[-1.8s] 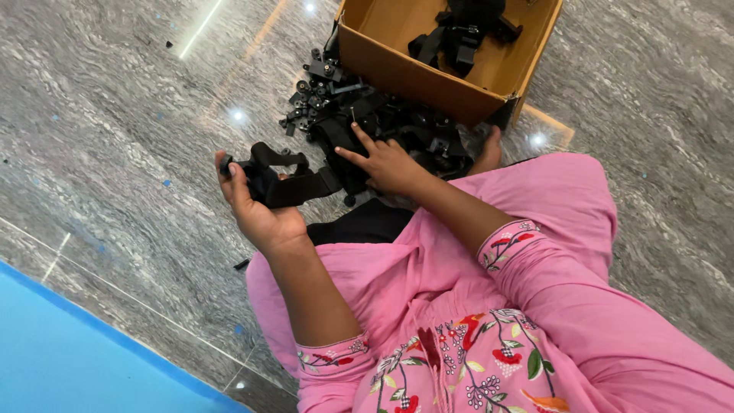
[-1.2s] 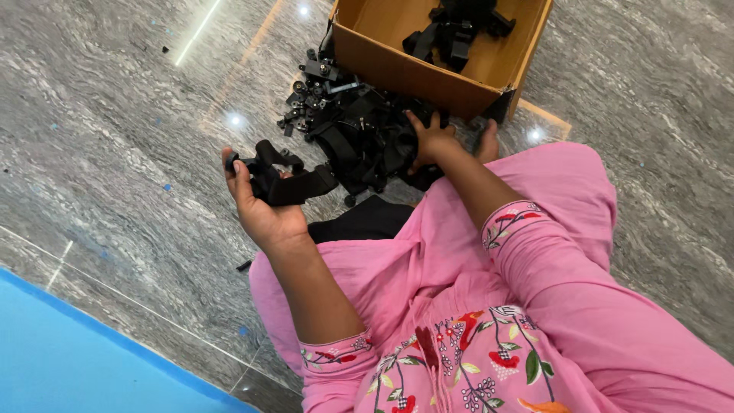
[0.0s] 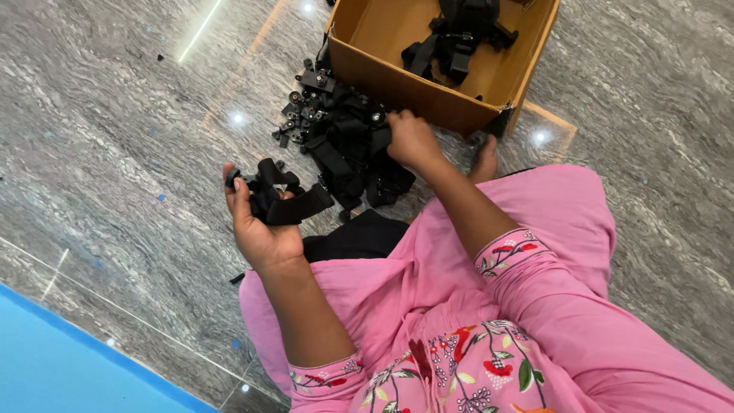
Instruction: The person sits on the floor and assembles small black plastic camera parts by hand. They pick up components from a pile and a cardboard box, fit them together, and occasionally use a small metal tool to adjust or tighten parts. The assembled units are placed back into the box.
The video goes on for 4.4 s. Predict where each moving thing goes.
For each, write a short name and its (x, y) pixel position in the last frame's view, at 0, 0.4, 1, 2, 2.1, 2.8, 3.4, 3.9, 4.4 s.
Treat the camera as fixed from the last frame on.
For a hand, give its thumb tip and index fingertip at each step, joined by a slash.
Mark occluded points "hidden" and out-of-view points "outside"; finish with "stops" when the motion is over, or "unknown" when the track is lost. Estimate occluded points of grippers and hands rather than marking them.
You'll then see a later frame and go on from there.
black head-strap camera mount: (273, 197) (276, 197) (278, 196) (331, 193) (334, 194) (349, 196) (370, 224) (368, 221) (367, 219)
small metal tool: hidden hidden hidden hidden hidden (378, 114) (385, 179) (384, 203) (381, 203)
bunch of black straps and parts: (358, 158) (330, 167) (341, 160) (304, 175) stops
left hand: (236, 184)/(225, 168) (237, 183)/(229, 165) (239, 184)/(230, 166) (320, 180)/(310, 150) (331, 182)/(322, 152) (354, 184)/(339, 138) (358, 191)/(370, 158) (355, 198)/(360, 177) (354, 192)/(367, 164)
right hand: (392, 148)/(383, 123) (350, 190)/(333, 154) (376, 140)/(375, 134) (410, 129)/(409, 129) (409, 132)/(408, 130) (390, 116)/(391, 110) (405, 187)/(405, 182) (403, 207)/(403, 204) (399, 209)/(396, 206)

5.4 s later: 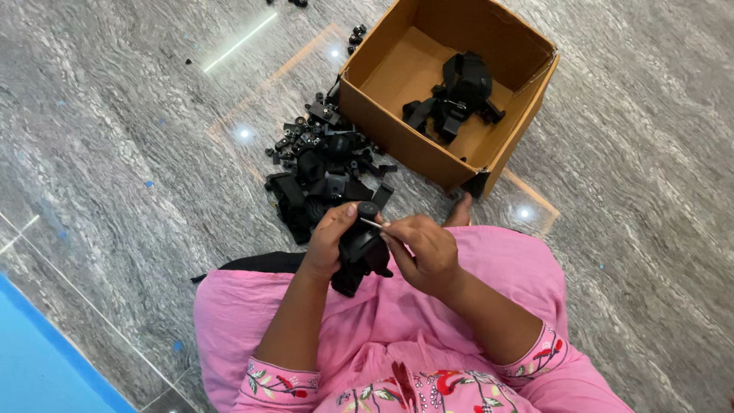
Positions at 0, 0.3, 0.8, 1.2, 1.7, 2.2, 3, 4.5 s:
small metal tool: (374, 224) (379, 224) (385, 222) (394, 210) (385, 213) (392, 216) (378, 217) (376, 218)
left hand: (351, 205)/(375, 216) (341, 199)/(369, 213) (349, 200)/(370, 207) (346, 201)/(366, 200) (346, 200)/(366, 199) (353, 203)/(369, 203) (356, 203)/(371, 200) (339, 189)/(358, 208)
right hand: (386, 233)/(391, 227) (388, 232)/(398, 228) (392, 230)/(401, 227) (406, 218)/(407, 217) (398, 223)/(390, 213) (405, 226)/(406, 222) (392, 228)/(387, 219) (384, 229)/(391, 223)

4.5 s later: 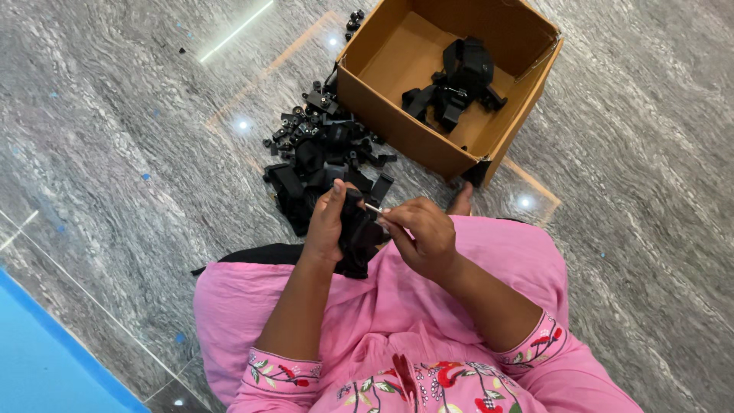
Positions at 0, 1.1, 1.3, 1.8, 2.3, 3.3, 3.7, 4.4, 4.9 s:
black head-strap camera mount: (357, 227) (357, 228) (357, 228) (358, 225) (358, 226) (355, 228) (360, 218) (370, 212) (371, 217)
small metal tool: (375, 209) (372, 211) (373, 210) (367, 209) (366, 209) (359, 215) (365, 208) (377, 198) (376, 200)
left hand: (337, 180)/(357, 199) (331, 184)/(357, 190) (328, 183)/(355, 191) (323, 179)/(356, 188) (342, 181)/(357, 195) (343, 185)/(357, 195) (347, 183)/(355, 189) (360, 174)/(363, 182) (365, 180)/(363, 187)
right hand: (383, 220)/(390, 214) (380, 221)/(388, 217) (381, 220)/(387, 218) (378, 220)/(380, 214) (377, 220)/(379, 213) (375, 228)/(370, 217) (380, 217)/(376, 207) (381, 210)/(383, 198) (383, 197)/(384, 209)

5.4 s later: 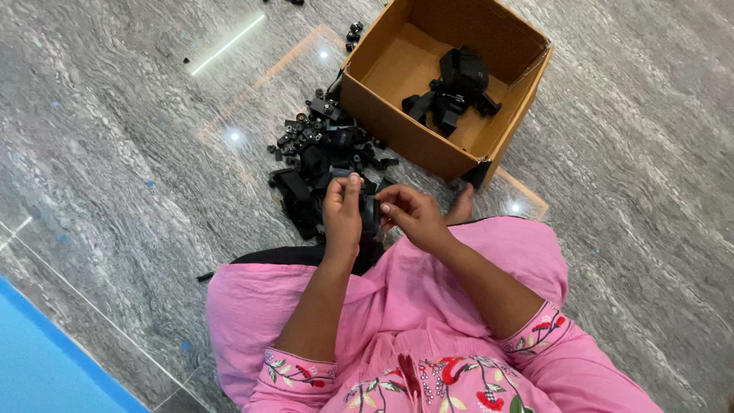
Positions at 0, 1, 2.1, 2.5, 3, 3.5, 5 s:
left hand: (352, 178)/(360, 184) (333, 174)/(348, 182) (348, 185)/(362, 191) (353, 185)/(362, 191) (355, 181)/(360, 188) (350, 180)/(359, 188) (368, 182)/(368, 190)
right hand: (383, 207)/(379, 200) (417, 204)/(416, 203) (380, 222)/(380, 211) (377, 216)/(377, 204) (378, 204)/(378, 200) (379, 208)/(379, 199) (377, 213)/(381, 204)

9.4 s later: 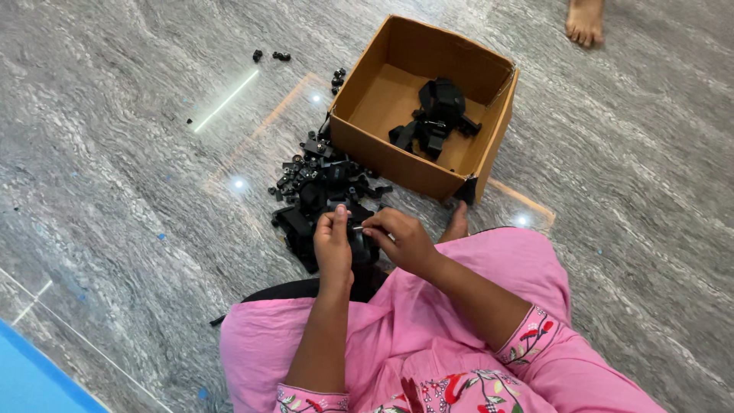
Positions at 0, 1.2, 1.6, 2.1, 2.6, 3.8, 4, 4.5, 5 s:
black head-strap camera mount: (360, 243) (360, 243) (361, 245) (360, 243) (364, 242) (374, 233) (375, 229) (369, 219) (385, 232)
small metal tool: (360, 228) (361, 227) (361, 229) (364, 228) (364, 227) (375, 219) hidden hidden hidden
left hand: (338, 209)/(347, 218) (339, 211)/(345, 220) (341, 210)/(349, 219) (341, 209)/(349, 218) (347, 212)/(355, 213) (382, 226)/(376, 205) (379, 221)/(368, 200) (359, 215)/(345, 208) (370, 217)/(365, 233)
right hand: (365, 232)/(367, 225) (366, 237)/(369, 222) (368, 232)/(374, 222) (367, 238)/(371, 222) (367, 230)/(374, 226) (386, 213)/(391, 228) (384, 204)/(381, 213) (359, 236)/(372, 192) (386, 216)/(379, 210)

